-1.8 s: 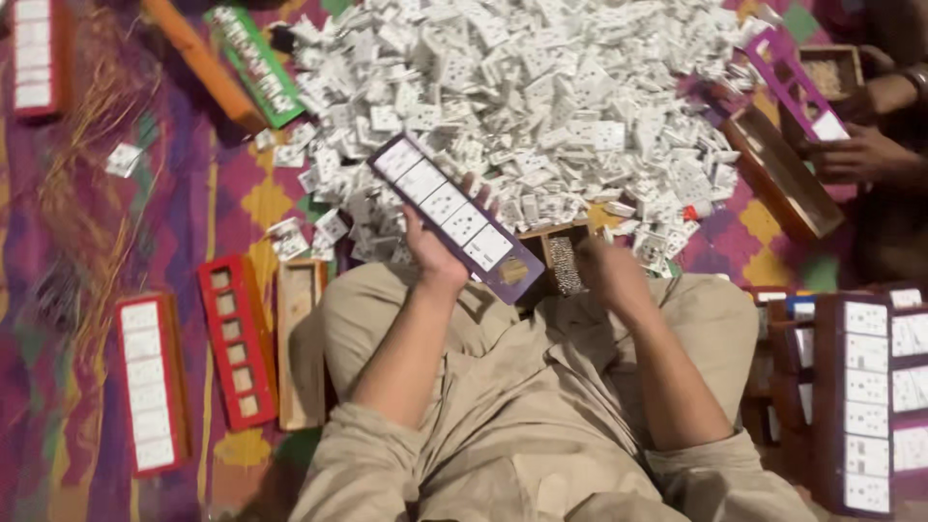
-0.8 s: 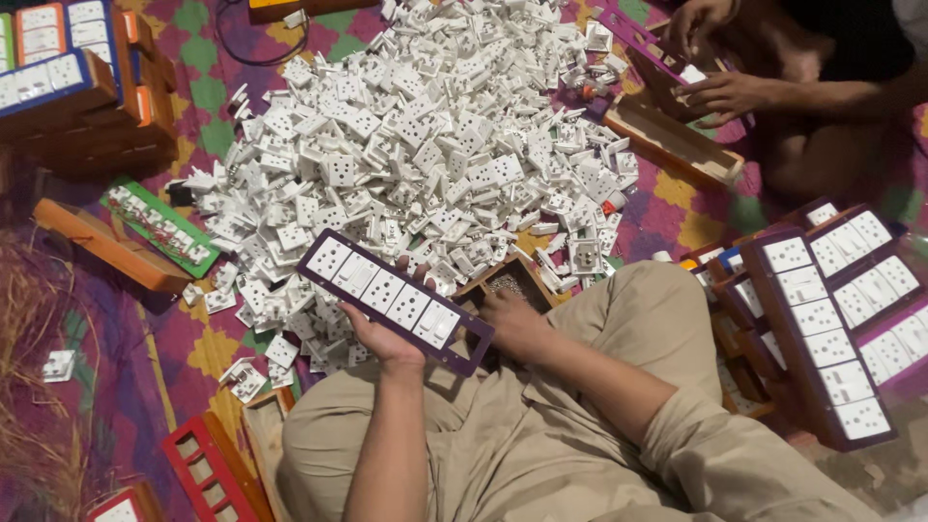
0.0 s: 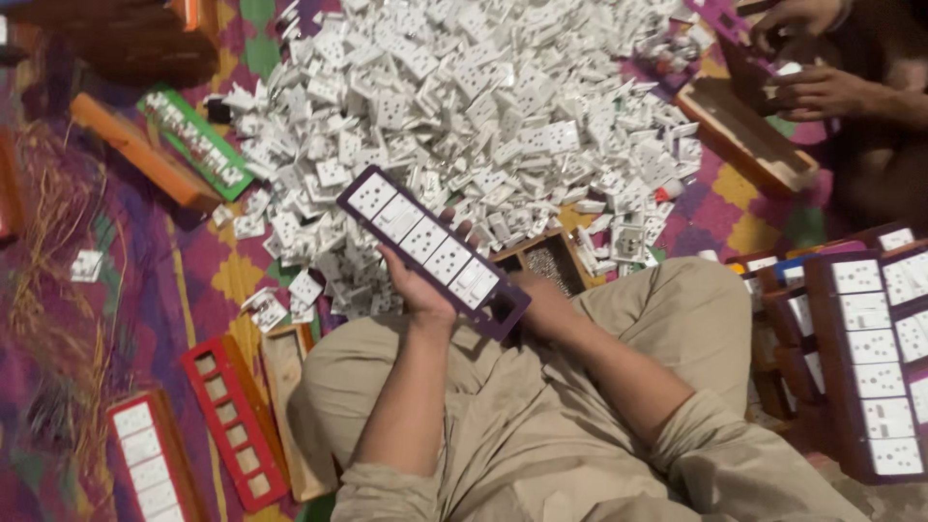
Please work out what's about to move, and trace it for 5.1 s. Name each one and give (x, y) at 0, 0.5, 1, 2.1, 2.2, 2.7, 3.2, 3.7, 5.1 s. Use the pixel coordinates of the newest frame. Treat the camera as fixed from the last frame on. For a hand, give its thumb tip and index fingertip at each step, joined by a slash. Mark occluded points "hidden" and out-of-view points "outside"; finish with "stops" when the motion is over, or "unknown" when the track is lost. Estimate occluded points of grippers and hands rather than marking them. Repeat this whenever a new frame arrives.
dark purple switchboard panel with white sockets: (434, 252) (433, 241) (443, 234) (434, 255) (434, 254) (428, 246) (421, 238) (432, 241) (450, 239)
left hand: (373, 244)/(418, 205) (387, 241)/(448, 202) (405, 243)/(457, 205) (387, 258)/(433, 222) (386, 258)/(432, 221) (385, 253)/(428, 218) (377, 249)/(426, 210) (373, 231)/(424, 205) (398, 228)/(460, 205)
right hand: (500, 294)/(503, 297) (489, 298)/(488, 287) (485, 301)/(477, 284) (480, 322)/(473, 293) (479, 322)/(472, 293) (478, 322)/(465, 287) (474, 316)/(465, 288) (515, 298)/(514, 290) (535, 258)/(533, 249)

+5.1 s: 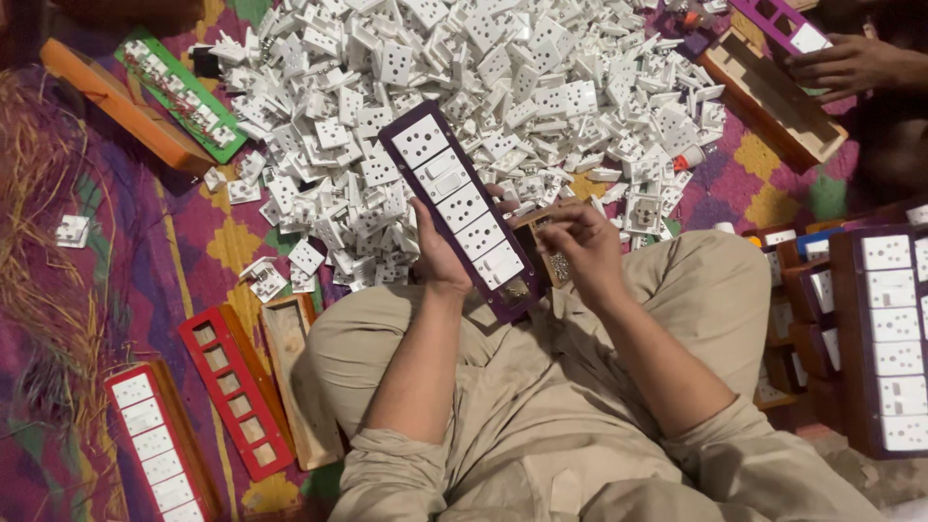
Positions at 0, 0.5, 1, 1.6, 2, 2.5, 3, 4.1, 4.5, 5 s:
dark purple switchboard panel with white sockets: (463, 210) (464, 209) (462, 208) (466, 213) (444, 210) (436, 209) (438, 206) (429, 205) (430, 207) (438, 205)
left hand: (408, 199)/(473, 175) (410, 201)/(478, 177) (409, 202)/(477, 178) (411, 205)/(483, 187) (386, 202)/(445, 170) (376, 208)/(428, 170) (379, 203)/(435, 168) (371, 203)/(422, 166) (370, 204)/(423, 168) (379, 205)/(438, 168)
right hand: (549, 231)/(547, 222) (525, 257)/(524, 247) (515, 260)/(515, 250) (514, 255)/(517, 243) (527, 253)/(526, 249) (502, 282)/(508, 283) (507, 270)/(507, 281) (547, 250)/(542, 244) (500, 277)/(501, 283) (535, 255)/(530, 247)

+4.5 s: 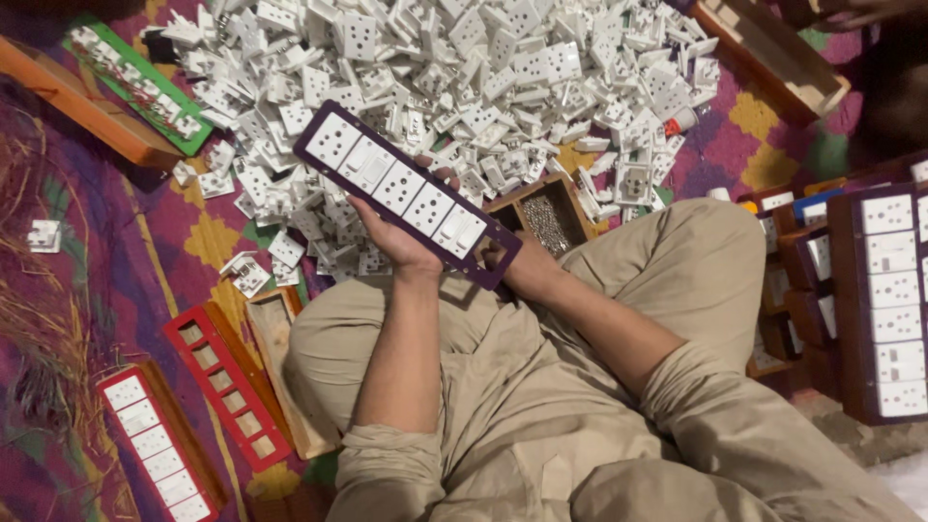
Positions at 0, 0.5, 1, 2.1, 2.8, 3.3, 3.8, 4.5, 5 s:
left hand: (344, 195)/(398, 154) (353, 195)/(413, 152) (358, 194)/(418, 148) (353, 210)/(399, 166) (352, 199)/(404, 157) (341, 198)/(388, 156) (354, 199)/(405, 161) (354, 199)/(409, 161) (356, 193)/(424, 154)
right hand: (488, 259)/(490, 265) (522, 236)/(517, 228) (485, 255)/(477, 243) (472, 287)/(474, 257) (477, 294)/(480, 263) (505, 262)/(509, 275) (498, 266)/(499, 272) (503, 258)/(500, 260) (504, 245)/(505, 235)

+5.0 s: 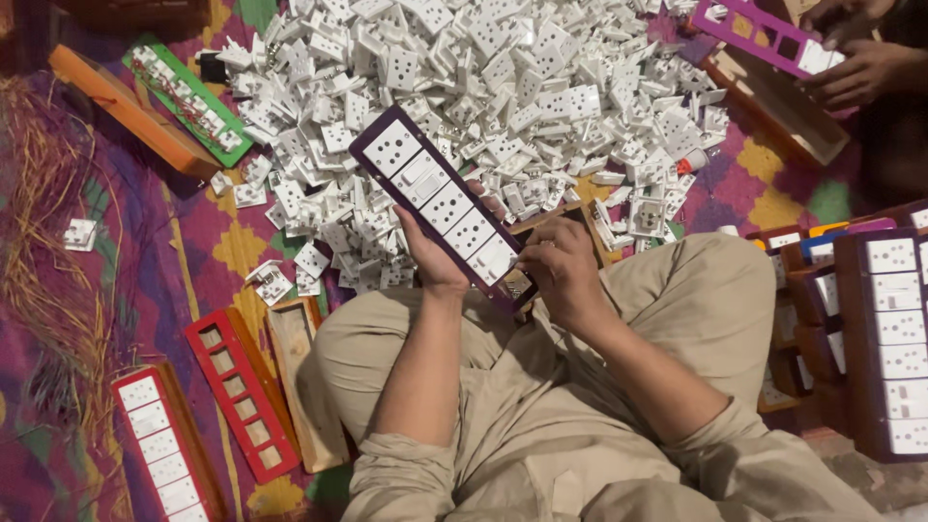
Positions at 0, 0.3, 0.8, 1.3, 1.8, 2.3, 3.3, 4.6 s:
dark purple switchboard panel with white sockets: (447, 209) (450, 207) (450, 209) (454, 225) (488, 199) (451, 174) (501, 200) (521, 204)
left hand: (389, 206)/(456, 173) (396, 206)/(466, 173) (395, 209)/(463, 175) (392, 215)/(457, 184) (499, 250)/(502, 229) (467, 250)/(471, 225) (495, 247)/(508, 221) (506, 247)/(517, 225)
right hand: (525, 264)/(528, 254) (522, 262)/(520, 252) (517, 266)/(523, 248) (525, 297)/(522, 266) (521, 306)/(524, 286) (560, 256)/(560, 250) (547, 239)/(549, 232) (542, 256)/(546, 247)

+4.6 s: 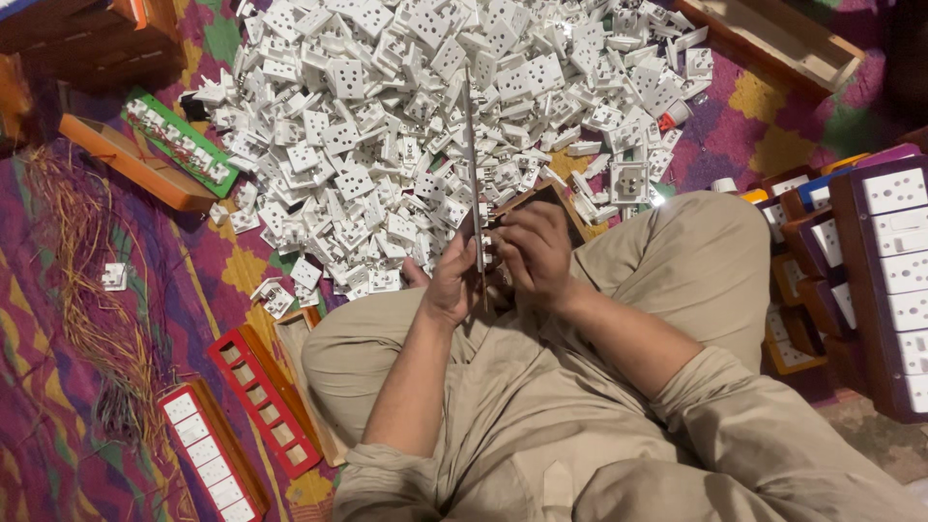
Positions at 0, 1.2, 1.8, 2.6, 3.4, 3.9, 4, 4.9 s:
dark purple switchboard panel with white sockets: (476, 196) (473, 193) (489, 173) (492, 163) (468, 166) (463, 178) (463, 178) (498, 159)
left hand: (470, 240)/(485, 214) (475, 238)/(482, 206) (502, 231)/(493, 182) (503, 220)/(496, 171) (483, 235)/(479, 189) (469, 241)/(471, 189) (469, 242)/(472, 189) (502, 220)/(501, 172)
right hand: (497, 247)/(496, 238) (512, 241)/(505, 221) (562, 226)/(563, 228) (554, 227)/(555, 222) (521, 224)/(513, 213) (491, 246)/(488, 234) (492, 243)/(489, 233) (518, 215)/(519, 217)

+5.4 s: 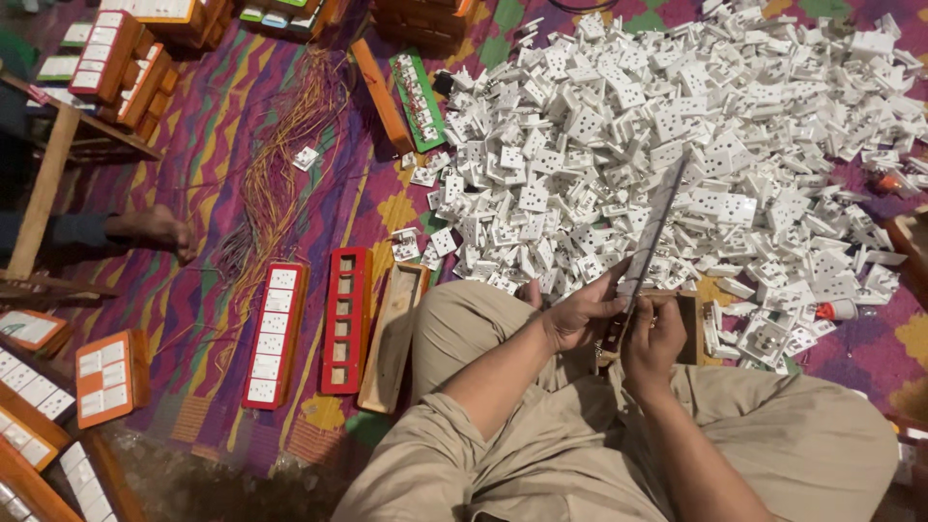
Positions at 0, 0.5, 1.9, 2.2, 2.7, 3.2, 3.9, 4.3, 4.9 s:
dark purple switchboard panel with white sockets: (648, 252) (649, 250) (630, 263) (621, 255) (622, 251) (595, 241) (578, 330) (549, 345) (561, 346)
left hand: (622, 302)/(636, 263) (620, 302)/(635, 261) (599, 315)/(616, 269) (593, 308)/(611, 264) (594, 306)/(613, 263) (599, 307)/(588, 250) (602, 295)/(600, 276) (559, 277)/(570, 303) (574, 277)/(587, 302)
right hand: (645, 299)/(642, 306) (634, 309)/(638, 305) (616, 316)/(626, 313) (612, 323)/(624, 306) (606, 330)/(617, 310) (621, 328)/(624, 320) (689, 279)/(672, 285) (616, 344)/(616, 343) (626, 341)/(626, 341)

